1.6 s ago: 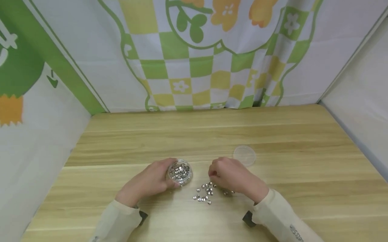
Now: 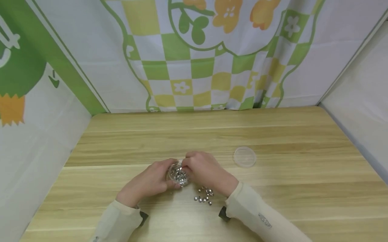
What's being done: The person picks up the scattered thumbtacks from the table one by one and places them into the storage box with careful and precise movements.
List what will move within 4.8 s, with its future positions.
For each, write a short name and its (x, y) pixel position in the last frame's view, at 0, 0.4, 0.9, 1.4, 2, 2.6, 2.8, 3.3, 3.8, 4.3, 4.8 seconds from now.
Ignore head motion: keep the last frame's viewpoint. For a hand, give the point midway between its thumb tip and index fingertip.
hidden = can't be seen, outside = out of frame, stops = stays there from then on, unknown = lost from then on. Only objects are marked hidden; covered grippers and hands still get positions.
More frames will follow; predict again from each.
silver thumbtack: (215, 187) (215, 187) (215, 187) (211, 182) (177, 168) hidden hidden hidden hidden hidden hidden
silver thumbtack: hidden hidden hidden hidden hidden hidden hidden (224, 186) (224, 186) (190, 167) (181, 164)
right hand: (178, 168) (208, 174) (211, 186) (207, 181) (172, 168) (182, 168) (200, 171) (219, 184) (220, 186) (187, 167) (176, 163)

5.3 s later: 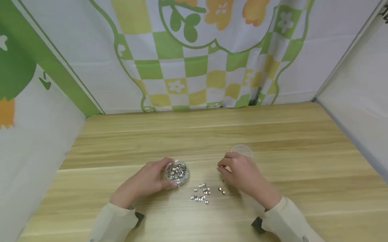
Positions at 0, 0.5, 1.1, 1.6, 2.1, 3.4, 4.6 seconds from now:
silver thumbtack: (223, 180) (223, 180) (223, 178) (175, 167) hidden hidden hidden
right hand: (212, 167) (218, 177) (217, 177) (170, 167) (172, 167) (213, 185) (199, 171)

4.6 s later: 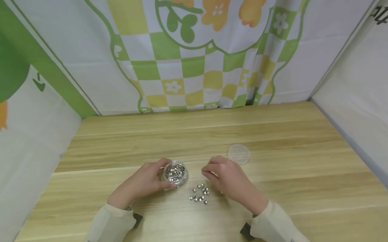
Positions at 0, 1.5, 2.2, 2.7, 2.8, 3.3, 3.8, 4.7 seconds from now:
silver thumbtack: hidden hidden (222, 192) (222, 192) (223, 191) (213, 189) (210, 187) (174, 167)
right hand: (197, 172) (172, 173) (199, 172) (216, 189) (217, 191) (210, 189) (203, 186) (170, 167)

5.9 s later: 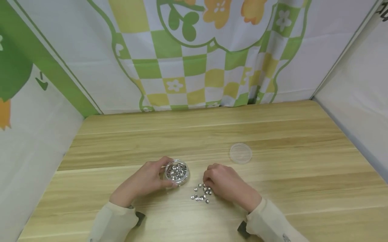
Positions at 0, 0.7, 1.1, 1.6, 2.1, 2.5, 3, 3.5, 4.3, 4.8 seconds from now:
silver thumbtack: (204, 182) (170, 166) hidden hidden hidden hidden hidden hidden hidden hidden
silver thumbtack: (205, 188) (205, 188) (205, 188) (205, 188) (203, 184) (178, 168) (172, 172) hidden hidden hidden
silver thumbtack: (200, 185) (200, 185) (200, 185) (200, 185) (200, 185) (199, 185) (198, 185) (197, 184) (187, 175) (169, 171)
right hand: (200, 181) (166, 166) (170, 167) (197, 178) (198, 182) (174, 171) (168, 171) (192, 184) (182, 180) (165, 172)

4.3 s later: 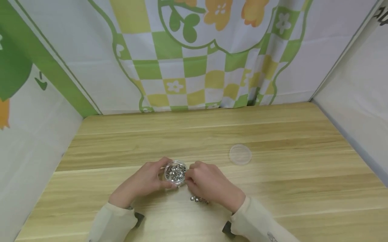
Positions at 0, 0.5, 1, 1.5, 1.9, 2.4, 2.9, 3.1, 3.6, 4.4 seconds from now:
silver thumbtack: (186, 176) (169, 172) hidden hidden hidden hidden hidden hidden hidden hidden
silver thumbtack: (195, 189) (195, 189) (195, 189) (196, 185) (186, 174) (168, 172) hidden hidden hidden hidden
silver thumbtack: hidden hidden (208, 190) (208, 190) (208, 190) (208, 190) (208, 190) (208, 190) (207, 189) (176, 169)
right hand: (182, 181) (164, 173) (188, 171) (192, 185) (181, 176) (165, 172) (180, 174) (200, 177) (201, 188) (171, 170)

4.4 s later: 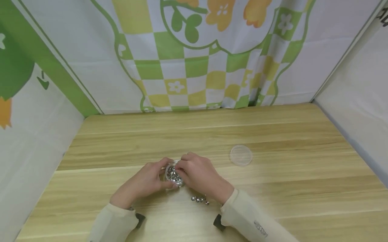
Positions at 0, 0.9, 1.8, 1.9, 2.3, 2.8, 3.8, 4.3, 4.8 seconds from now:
silver thumbtack: (205, 191) (205, 191) (204, 190) (205, 190) (207, 189) (211, 191) (186, 169) (173, 165) hidden
right hand: (172, 170) (190, 172) (199, 189) (200, 189) (202, 189) (205, 188) (182, 169) (168, 165) (199, 178)

